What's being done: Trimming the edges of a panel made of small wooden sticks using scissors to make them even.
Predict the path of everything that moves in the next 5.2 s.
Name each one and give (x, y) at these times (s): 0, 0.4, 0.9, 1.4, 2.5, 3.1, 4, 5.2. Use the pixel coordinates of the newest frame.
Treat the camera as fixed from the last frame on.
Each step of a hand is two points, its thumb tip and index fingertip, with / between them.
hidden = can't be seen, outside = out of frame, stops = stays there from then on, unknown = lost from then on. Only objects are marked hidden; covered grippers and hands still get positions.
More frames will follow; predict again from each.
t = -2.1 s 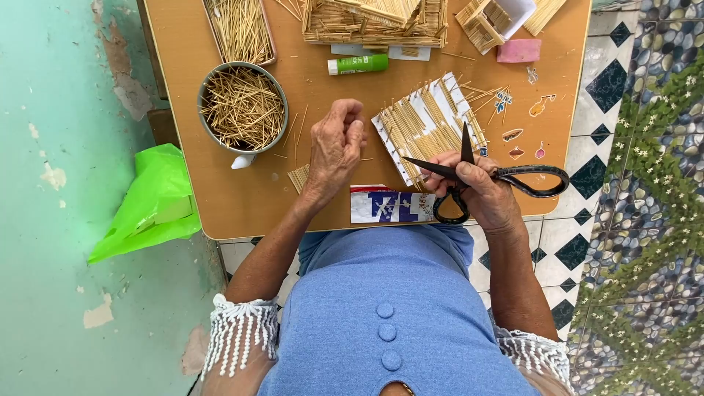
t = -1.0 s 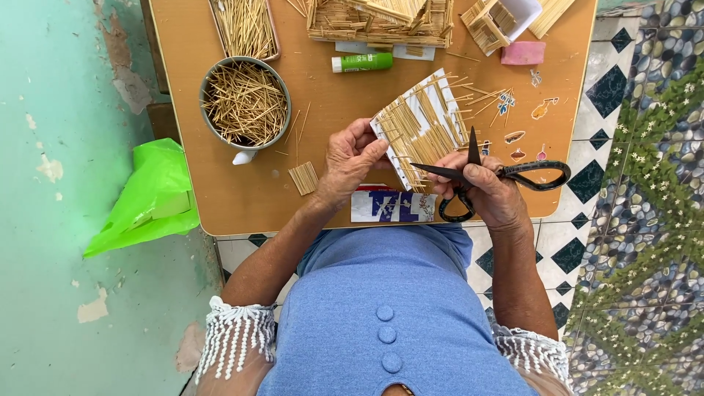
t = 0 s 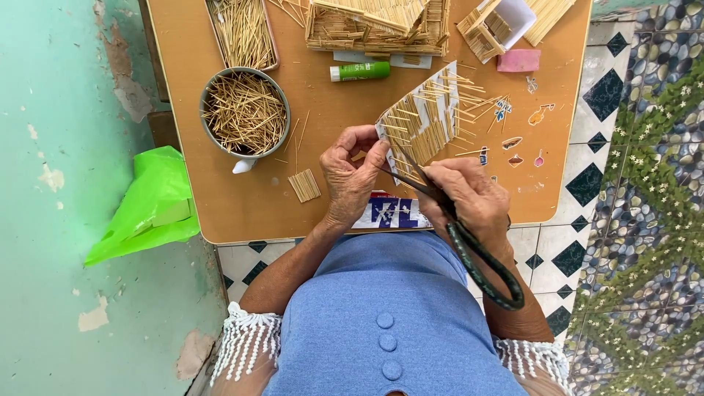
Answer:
black scissors: (438, 198) (425, 198) (420, 196) (411, 189) (406, 188) (397, 185) (397, 185) (405, 176)
white panel covered with wooden sticks: (421, 124) (425, 124) (421, 125) (417, 124) (410, 123) (405, 121) stops
left hand: (392, 136)/(386, 129) (392, 137)/(387, 131) (388, 138)/(384, 132) (377, 136)/(374, 131) (370, 134)/(368, 134) (365, 133)/(363, 134) (362, 133)/(360, 137) (359, 128)/(361, 134)
right hand: (419, 186)/(425, 176) (415, 181)/(416, 171) (409, 181)/(410, 171) (392, 170)/(400, 174) (388, 171)/(395, 170) (382, 168)/(393, 174) (380, 163)/(391, 170) (389, 161)/(392, 165)

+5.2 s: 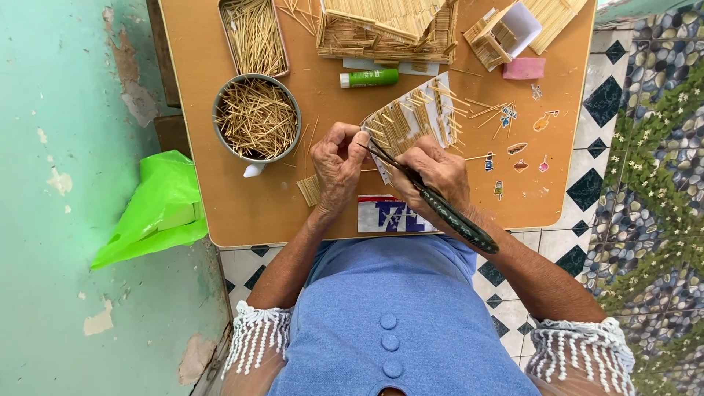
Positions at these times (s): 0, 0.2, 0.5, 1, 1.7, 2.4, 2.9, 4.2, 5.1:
black scissors: (414, 178) (412, 179) (405, 182) (404, 177) (417, 154) (414, 162) (416, 152) (418, 143) (401, 158)
white panel covered with wooden sticks: (410, 124) (409, 129) (408, 116) (410, 114) (411, 116) (411, 118) (411, 116) (415, 113) (408, 109)
right hand: (397, 163)/(400, 167) (391, 164)/(398, 166) (390, 166)/(403, 168) (384, 168)/(404, 166) (394, 149)/(407, 162) (394, 155)/(402, 163) (391, 149)/(403, 161) (398, 146)/(408, 158) (392, 149)/(401, 153)

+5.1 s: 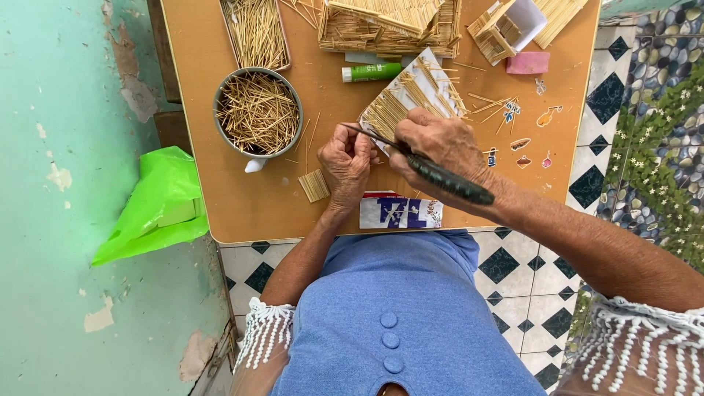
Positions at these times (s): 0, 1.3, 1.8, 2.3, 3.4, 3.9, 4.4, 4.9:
black scissors: (405, 152) (563, 163) (539, 151) stops
white panel covered with wooden sticks: (411, 105) (418, 107) (411, 106) (413, 108) (415, 97) (419, 93) (420, 93) (422, 98)
thin wooden stick: (481, 153) (481, 153) (481, 153) (472, 152) (390, 130) hidden hidden hidden
left hand: (363, 129)/(366, 135) (369, 122)/(370, 127) (363, 118)/(365, 123) (365, 121)/(368, 124) (375, 124)/(373, 124) (378, 122)/(377, 122) (379, 123)/(379, 125) (374, 127)/(375, 128)
right hand: (395, 145)/(404, 148) (556, 181)/(593, 129) (547, 169)/(549, 124) (474, 148)/(484, 153) (394, 128)/(399, 128) (393, 130)/(399, 112) (399, 139)/(413, 113) (392, 138)/(405, 119)

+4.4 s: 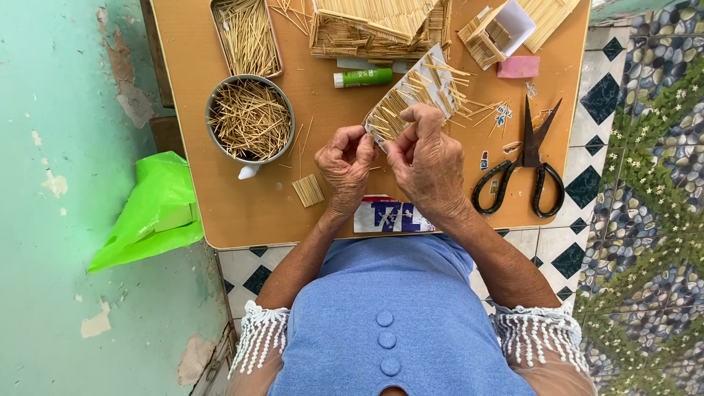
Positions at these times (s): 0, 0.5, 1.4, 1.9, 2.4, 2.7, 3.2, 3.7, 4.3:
white panel covered with wooden sticks: (411, 98) (414, 103) (413, 100) (416, 102) (416, 103) (417, 104) (418, 105) (422, 106) (424, 111)
left hand: (371, 128)/(371, 130) (367, 132)/(368, 133) (370, 132)/(370, 134) (374, 135)/(374, 136) (372, 135)/(373, 135) (372, 136)/(373, 136) (376, 136)/(376, 136) (378, 137)/(380, 140) (377, 140)/(379, 145)
right hand: (390, 144)/(403, 118) (384, 143)/(396, 125) (388, 144)/(395, 129) (386, 143)/(391, 142) (384, 150)/(390, 134) (384, 146)/(389, 136) (384, 144)/(389, 143) (384, 144)/(395, 149) (390, 148)/(395, 150)

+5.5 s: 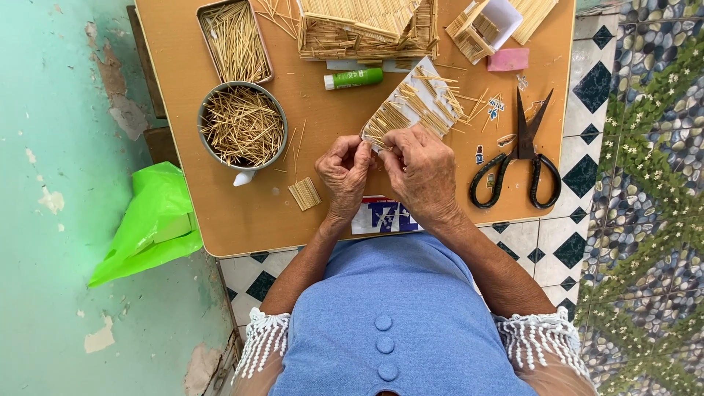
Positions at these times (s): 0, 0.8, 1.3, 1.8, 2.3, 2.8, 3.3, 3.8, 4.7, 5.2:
white panel covered with wooden sticks: (411, 109) (412, 110) (411, 110) (410, 112) (410, 112) (413, 114) (419, 119) (413, 126) (405, 136) (404, 136)
left hand: (369, 138)/(370, 142) (368, 139)/(371, 143) (367, 137)/(369, 141) (368, 138)/(369, 143) (366, 140)/(368, 144) (367, 138)/(369, 145) (369, 136)/(367, 145) (361, 138)/(366, 136) (362, 135)/(362, 134) (355, 138)/(357, 134)
right hand: (383, 148)/(386, 146) (380, 139)/(381, 143) (384, 146)/(384, 139) (384, 146)/(388, 151) (381, 147)/(387, 152) (377, 146)/(384, 150) (384, 128)/(390, 137) (373, 128)/(379, 134) (378, 149)/(382, 143) (387, 142)/(383, 143)

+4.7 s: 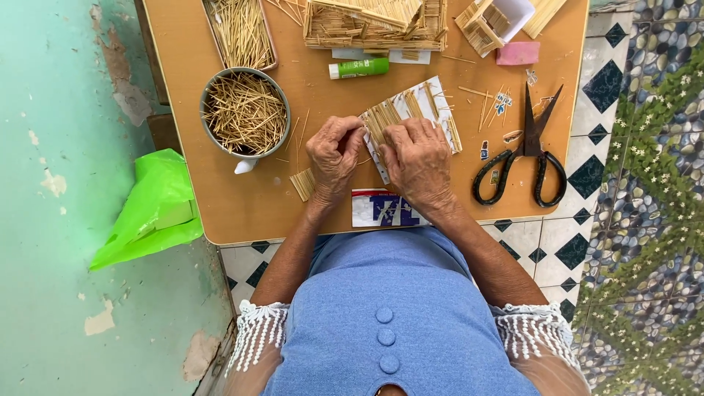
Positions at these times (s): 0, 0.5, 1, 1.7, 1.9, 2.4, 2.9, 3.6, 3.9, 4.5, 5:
left hand: (367, 126)/(366, 124) (360, 128)/(362, 124) (358, 128)/(361, 122) (362, 134)/(364, 126) (357, 137)/(360, 134) (355, 128)/(354, 128) (358, 127)/(357, 127) stops
right hand: (382, 141)/(386, 135) (391, 135)/(388, 135) (391, 111)/(395, 119) (370, 131)/(371, 129) (359, 131)/(362, 135) (394, 129)/(394, 129) (393, 128)/(393, 127) (394, 127)/(392, 128) (394, 127)/(392, 128) (393, 126)/(393, 128) (380, 123)/(378, 125)

